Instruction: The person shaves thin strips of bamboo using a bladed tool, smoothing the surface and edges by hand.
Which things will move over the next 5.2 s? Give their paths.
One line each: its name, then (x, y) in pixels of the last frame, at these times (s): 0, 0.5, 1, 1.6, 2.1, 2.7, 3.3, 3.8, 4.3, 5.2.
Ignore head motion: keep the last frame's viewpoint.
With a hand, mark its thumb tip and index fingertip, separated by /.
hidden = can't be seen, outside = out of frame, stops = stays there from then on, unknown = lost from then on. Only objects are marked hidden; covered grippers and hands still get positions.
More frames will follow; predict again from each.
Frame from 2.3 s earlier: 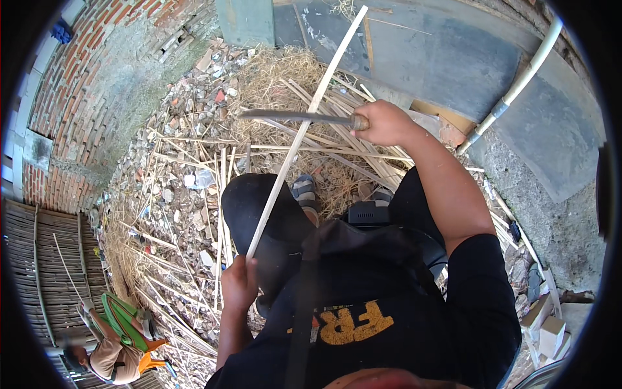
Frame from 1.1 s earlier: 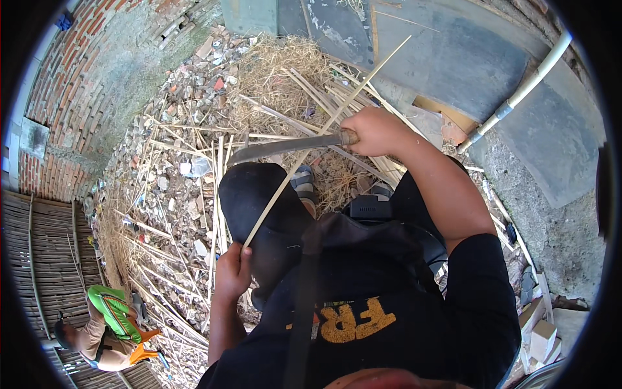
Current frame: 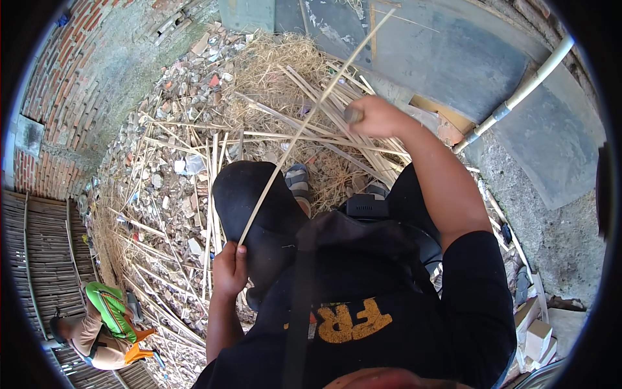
machete with wooden handle: (301, 105) (285, 131) (292, 126) (285, 133) (280, 151) (285, 132) (303, 92) (285, 137) (292, 120) (295, 97)
long thin bamboo strip: (305, 124) (312, 128) (307, 122) (302, 119) (301, 121) (299, 114) (297, 129) (312, 125) (311, 123) (299, 112)
right hand: (351, 129)/(349, 117) (345, 143)/(347, 135) (345, 139)/(348, 133) (347, 138)/(348, 130) (346, 145)/(345, 139) (349, 135)/(345, 128) (349, 118)/(350, 112) (348, 140)/(349, 130) (352, 132)/(355, 122) (349, 123)/(348, 118)

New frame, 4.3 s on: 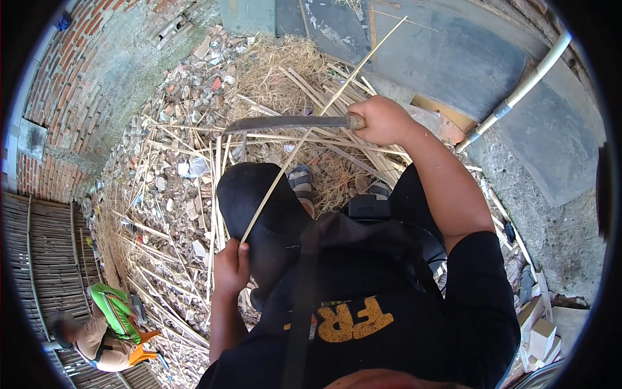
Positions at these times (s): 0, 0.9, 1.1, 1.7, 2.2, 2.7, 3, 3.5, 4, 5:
machete with wooden handle: (295, 122) (298, 99) (285, 141) (305, 91) (304, 101) (290, 135) (298, 104) (322, 69) (306, 82) (312, 89)
long thin bamboo strip: (314, 124) (302, 114) (307, 119) (306, 114) (305, 114) (307, 116) (302, 120) stops
right hand: (355, 132)/(358, 123) (352, 124)/(351, 119) (353, 137)/(347, 134) (357, 119)/(354, 113) (355, 128)/(354, 121) (347, 137)/(346, 131) (358, 122)/(353, 119) (365, 107)/(365, 103) (352, 115)/(352, 103) (361, 117)/(357, 107)

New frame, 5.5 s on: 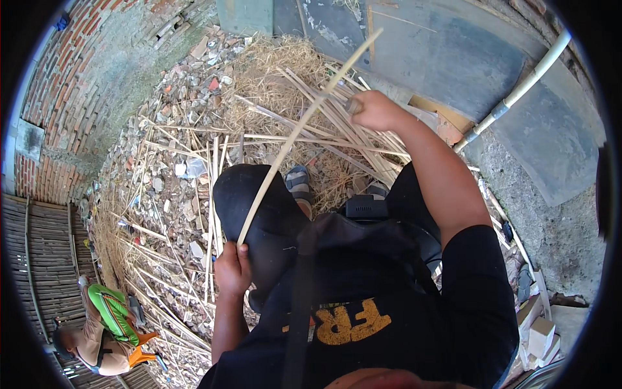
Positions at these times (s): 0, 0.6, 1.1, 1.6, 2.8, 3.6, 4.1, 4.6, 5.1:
machete with wooden handle: (309, 91) (303, 87) (286, 104) (290, 99) (275, 162) (301, 85) (314, 62) (284, 134) (307, 85)
long thin bamboo strip: (296, 131) (298, 126) (290, 121) (293, 118) (300, 116) (296, 116) (295, 114) (301, 116) (298, 112)
right hand: (353, 121)/(350, 110) (352, 119)/(351, 114) (337, 131)/(334, 122) (346, 124)/(342, 120) (341, 144)/(335, 138) (352, 111)/(352, 104) (361, 98)/(359, 90) (350, 126)/(345, 121) (353, 114)/(350, 107)

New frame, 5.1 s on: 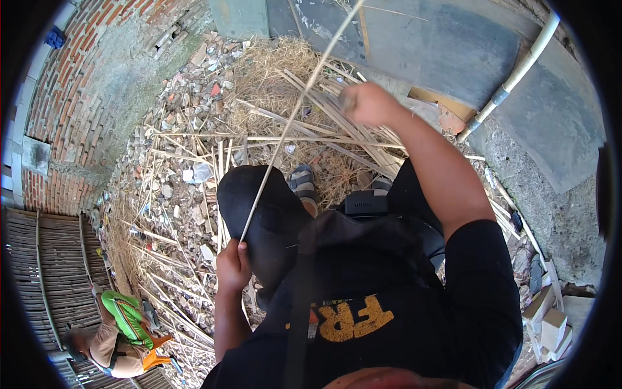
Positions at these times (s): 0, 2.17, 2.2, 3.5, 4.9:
machete with wooden handle: (301, 86) (299, 64) (299, 61) (304, 50) (281, 124)
long thin bamboo strip: (294, 113) (280, 124) (279, 124) (299, 137) (292, 128)
left hand: (241, 243)/(240, 254) (232, 254)/(244, 267) (231, 254)/(244, 267) (237, 251)/(228, 247) (237, 245)/(235, 254)
right hand: (348, 111)/(345, 103) (344, 102)/(348, 89) (345, 101)/(348, 88) (334, 105)/(337, 99) (336, 135)/(333, 129)

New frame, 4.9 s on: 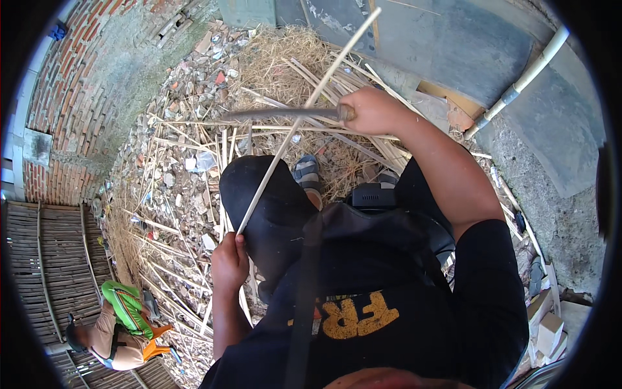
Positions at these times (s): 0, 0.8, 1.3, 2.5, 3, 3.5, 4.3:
machete with wooden handle: (290, 112) (313, 67) (285, 120) (286, 120) (284, 126) (285, 130) (287, 121)
long thin bamboo strip: (301, 117) (296, 113) (294, 108) (284, 109) (288, 113) (296, 116) (293, 114)
right hand: (346, 125)/(344, 119) (356, 97)/(359, 85) (345, 124)/(346, 112) (348, 121)/(344, 108) (348, 125)/(344, 114) (347, 129)/(343, 115) (345, 125)/(349, 112)

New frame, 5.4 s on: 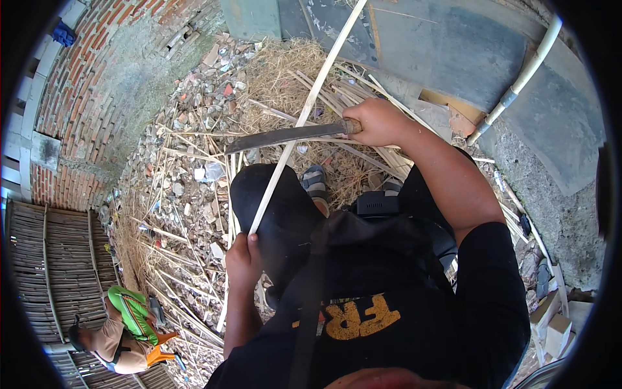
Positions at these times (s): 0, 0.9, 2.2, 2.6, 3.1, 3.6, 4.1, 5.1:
machete with wooden handle: (294, 133) (293, 138) (290, 144) (279, 162) (288, 119) (300, 85) (306, 75) (292, 112)
left hand: (252, 234)/(249, 247) (253, 232)/(250, 246) (251, 233)/(248, 247) (252, 240)/(250, 254) (254, 240)/(252, 254) (252, 239)/(251, 254) (249, 241)/(248, 258) (247, 251)/(249, 262)
right hand: (350, 139)/(348, 124) (353, 138)/(354, 128) (345, 146)/(349, 130) (337, 154)/(337, 141) (347, 133)/(342, 124) (352, 107)/(350, 96) (355, 99)/(352, 94) (358, 119)/(353, 106)

